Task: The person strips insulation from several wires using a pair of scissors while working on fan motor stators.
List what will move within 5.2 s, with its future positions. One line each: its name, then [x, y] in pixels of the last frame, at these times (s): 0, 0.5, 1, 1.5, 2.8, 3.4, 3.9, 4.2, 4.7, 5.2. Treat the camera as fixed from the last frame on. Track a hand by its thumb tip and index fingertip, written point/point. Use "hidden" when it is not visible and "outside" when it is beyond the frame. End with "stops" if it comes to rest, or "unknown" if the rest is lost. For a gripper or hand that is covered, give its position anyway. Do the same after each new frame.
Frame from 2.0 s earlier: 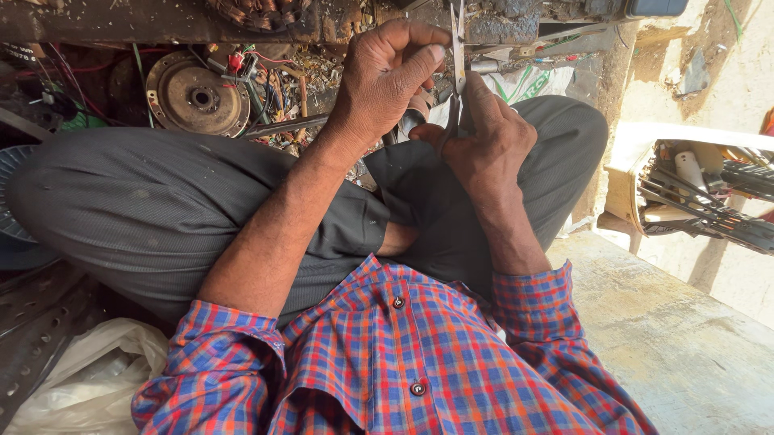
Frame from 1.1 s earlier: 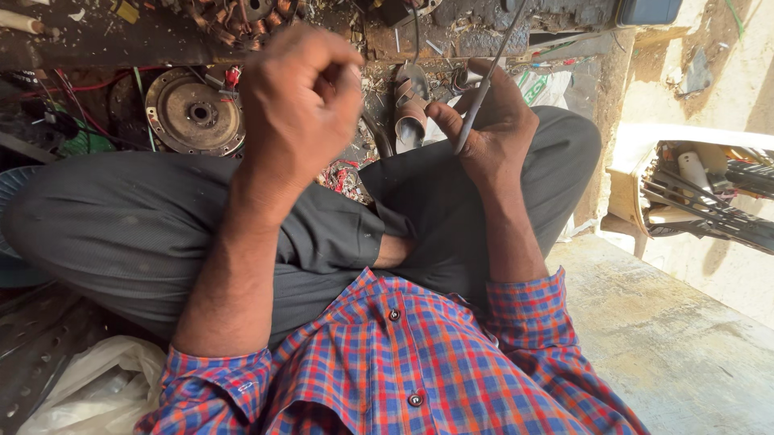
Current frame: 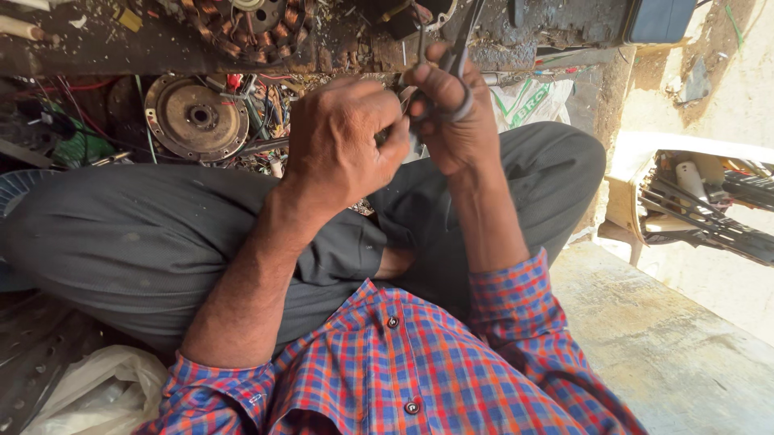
grey-handled scissors: [457, 58] [435, 71] [464, 63] [470, 60] [405, 93] [508, 45] [458, 50] [447, 48] [451, 48] [449, 55]
thin black wire: [421, 43] [412, 44] [406, 43] [415, 46] [411, 27] [417, 32] [414, 37] [413, 37] [422, 35] [420, 34]
left hand: [403, 118]/[381, 127] [408, 85]/[404, 88] [378, 95]/[368, 99] [368, 63]/[357, 63] [423, 109]/[407, 86] [387, 84]/[381, 75] [406, 104]/[395, 100] [403, 110]/[390, 103] [411, 98]/[421, 80] [402, 105]/[432, 66]
right hand: [424, 73]/[435, 51] [406, 122]/[410, 99] [413, 105]/[441, 69] [415, 94]/[444, 62] [385, 138]/[400, 93] [437, 89]/[470, 50] [426, 97]/[427, 69] [411, 93]/[419, 70] [424, 86]/[427, 67] [421, 91]/[424, 71]

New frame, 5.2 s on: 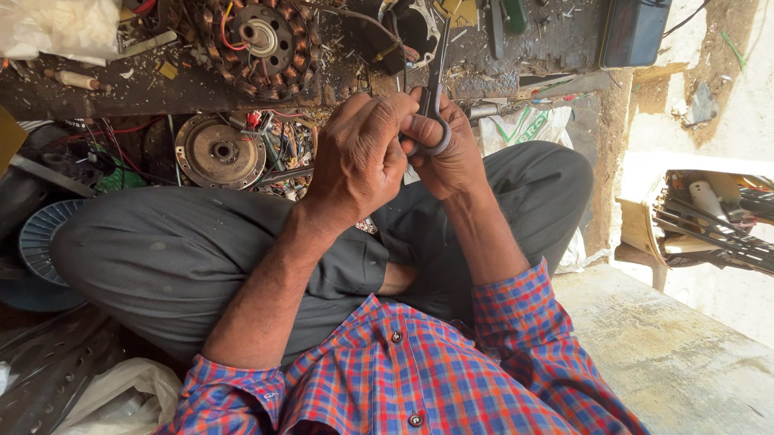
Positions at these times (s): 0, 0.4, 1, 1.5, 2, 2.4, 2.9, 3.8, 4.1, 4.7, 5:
grey-handled scissors: [433, 87] [436, 86] [436, 85] [438, 82] [440, 85] [440, 83] [438, 84] [441, 83] [438, 86] [461, 83] [443, 113]
thin black wire: [405, 70] [409, 71] [408, 71] [412, 73] [415, 81] [414, 78] [415, 77] [418, 79] [416, 80] [402, 76] [406, 78]
left hand: [390, 133]/[411, 98] [401, 133]/[419, 93] [401, 131]/[419, 87] [404, 137]/[404, 114] [399, 141]/[385, 140] [407, 136]/[393, 126] [401, 132]/[400, 119] [399, 122]/[391, 117] [395, 122]/[389, 116] [376, 116]/[377, 101] [390, 116]/[393, 107]
right hand: [409, 119]/[411, 102] [414, 113]/[417, 104] [412, 114]/[413, 102] [413, 116]/[418, 95] [415, 111]/[419, 94] [417, 112]/[422, 93] [415, 114]/[420, 96] [416, 110]/[423, 94] [412, 110]/[419, 93] [414, 114]/[443, 90] [400, 156]/[430, 123]

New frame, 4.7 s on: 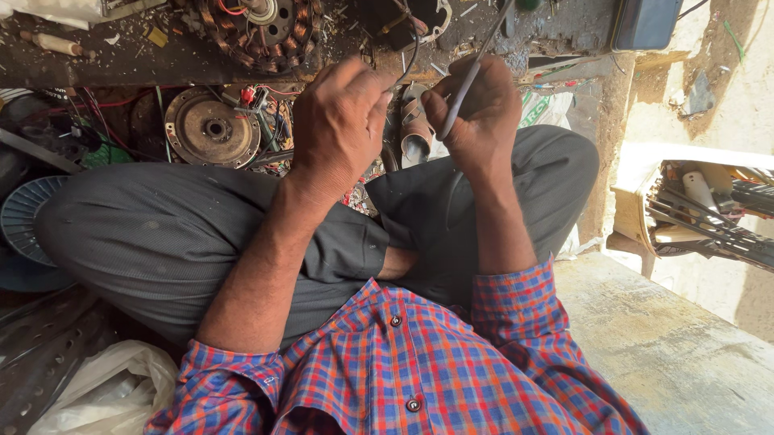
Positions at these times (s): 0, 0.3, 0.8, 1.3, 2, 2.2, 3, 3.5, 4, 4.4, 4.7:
grey-handled scissors: [475, 65] [456, 97] [430, 120] [433, 117] [454, 114] [431, 121] [464, 98] [446, 114] [439, 114] [440, 108] [481, 101]
thin black wire: [414, 56] [418, 58] [435, 51] [433, 50] [435, 56] [434, 49] [413, 52] [427, 44] [435, 44] [431, 41] [432, 53]
left hand: [385, 97]/[388, 81] [400, 98]/[403, 88] [419, 99]/[429, 90] [421, 102]/[429, 90] [416, 97]/[424, 84] [418, 98]/[429, 90] [404, 91]/[403, 84] [402, 65]/[401, 64] [410, 76]/[413, 71] [413, 78]/[415, 72] [408, 73]/[408, 68]
right hand: [425, 96]/[456, 72] [409, 141]/[441, 107] [391, 164]/[443, 118] [389, 166]/[447, 113] [397, 156]/[460, 110] [388, 164]/[448, 110] [416, 133]/[445, 97] [408, 152]/[448, 113] [406, 146]/[454, 105] [400, 146]/[454, 104] [419, 134]/[470, 99]

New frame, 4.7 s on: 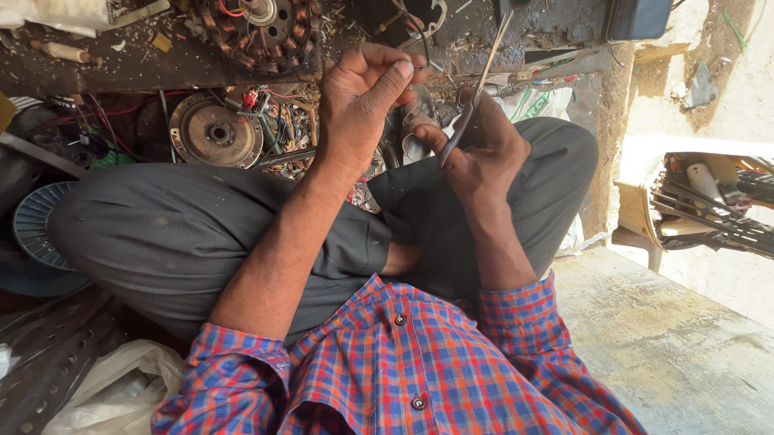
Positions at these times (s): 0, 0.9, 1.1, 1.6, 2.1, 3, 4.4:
grey-handled scissors: [476, 94] [488, 78] [491, 78] [467, 88] [454, 81] [461, 75] [449, 83]
thin black wire: [426, 48] [416, 52] [421, 51] [420, 12] [423, 5] [433, 9] [423, 12]
left hand: [402, 69]/[402, 64] [427, 114]/[426, 114] [434, 107]/[423, 103] [421, 35]/[420, 29] [435, 31]/[435, 25] [441, 40]/[440, 36] [438, 50]/[434, 45]
right hand: [416, 129]/[466, 92] [440, 107]/[454, 88] [442, 105]/[459, 89] [423, 119]/[460, 95] [418, 107]/[468, 73] [408, 105]/[470, 77] [397, 121]/[460, 82]

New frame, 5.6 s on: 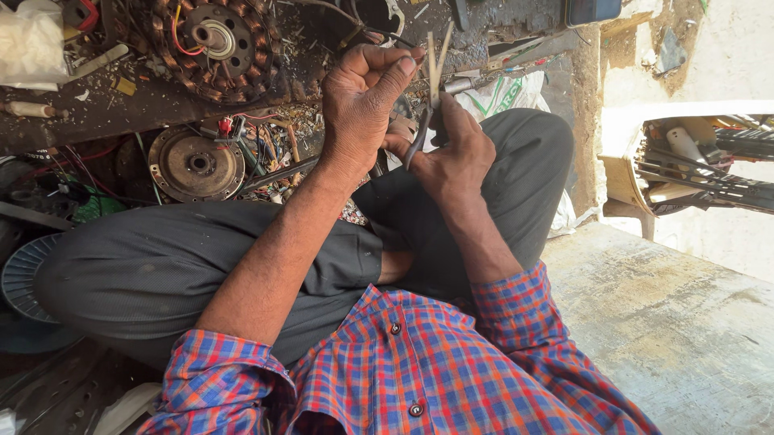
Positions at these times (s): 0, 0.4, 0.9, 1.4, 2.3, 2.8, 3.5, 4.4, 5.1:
grey-handled scissors: [433, 99] [450, 94] [449, 84] [398, 113] [430, 65] [395, 167] [396, 158] [390, 137] [381, 133]
thin black wire: [389, 35] [389, 34] [360, 56] [354, 55] [363, 58] stops
left hand: [408, 65]/[405, 62] [405, 65]/[402, 60] [340, 78]/[333, 72] [365, 108]/[358, 87] [375, 93]/[370, 88] [351, 77]/[349, 73] [325, 75]/[328, 60] [363, 94]/[351, 93] [356, 92]/[344, 95]
right hand: [380, 147]/[435, 105] [392, 131]/[439, 101] [404, 116]/[428, 85] [365, 116]/[381, 84] [394, 86]/[402, 59] [390, 226]/[378, 183] [414, 218]/[381, 175] [398, 199]/[373, 158] [388, 202]/[367, 152]

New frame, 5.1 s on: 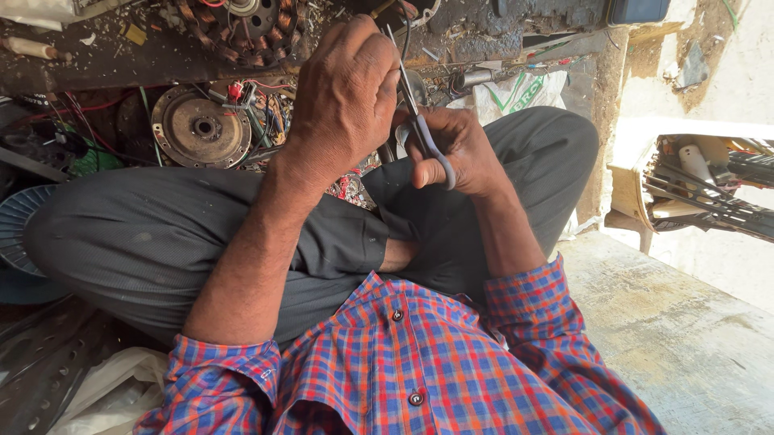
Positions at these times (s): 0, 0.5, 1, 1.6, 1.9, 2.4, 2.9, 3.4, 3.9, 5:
grey-handled scissors: [415, 114] [411, 112] [411, 127] [411, 150] [415, 131] [410, 116] [408, 109] [392, 158] [497, 69] [437, 111]
thin black wire: [408, 34] [406, 32] [407, 40] [406, 40] [405, 33] [406, 33] [403, 33] [402, 34] [407, 17] [406, 30]
left hand: [395, 66]/[383, 68] [391, 74]/[380, 76] [375, 65]/[364, 67] [369, 60]/[364, 55] [394, 78]/[388, 62] [393, 67]/[377, 63] [393, 73]/[379, 73] [319, 27]/[316, 37] [417, 84]/[415, 44] [378, 89]/[374, 77]
right hand: [415, 186]/[395, 132] [421, 179]/[406, 143] [413, 197]/[387, 137] [428, 217]/[388, 162] [430, 197]/[390, 148] [415, 186]/[386, 128] [416, 177]/[390, 133] [410, 219]/[377, 164] [499, 139]/[462, 79] [396, 158]/[436, 89]

